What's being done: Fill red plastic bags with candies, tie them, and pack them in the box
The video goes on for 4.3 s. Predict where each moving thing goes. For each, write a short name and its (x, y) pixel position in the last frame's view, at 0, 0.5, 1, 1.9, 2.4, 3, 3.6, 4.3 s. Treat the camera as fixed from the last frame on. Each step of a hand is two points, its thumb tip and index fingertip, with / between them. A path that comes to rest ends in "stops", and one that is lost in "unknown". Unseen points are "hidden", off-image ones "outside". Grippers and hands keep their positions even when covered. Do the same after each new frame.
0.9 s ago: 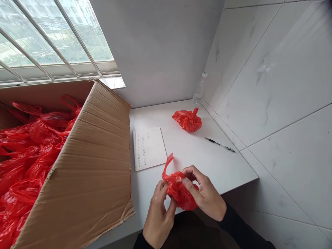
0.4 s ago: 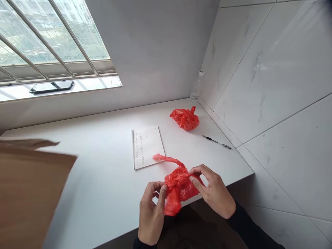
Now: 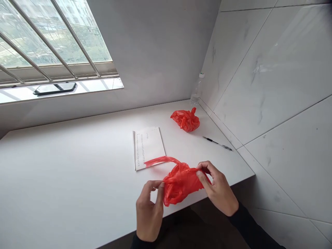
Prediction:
red plastic bag of candies: (181, 184) (178, 187) (177, 189) (179, 199) (178, 191) (171, 191) (164, 187) (164, 190)
left hand: (164, 186)/(166, 186) (177, 196)/(174, 186) (169, 192)/(167, 189) (164, 193)/(159, 195) (147, 176)/(145, 170) (150, 180)/(146, 178) (148, 176)/(149, 170) (153, 183)/(148, 180)
right hand: (197, 172)/(196, 173) (192, 174)/(190, 175) (185, 182)/(182, 179) (202, 230)/(194, 232) (211, 196)/(208, 193) (230, 230)/(195, 217) (177, 183)/(183, 188) (164, 189)/(171, 192)

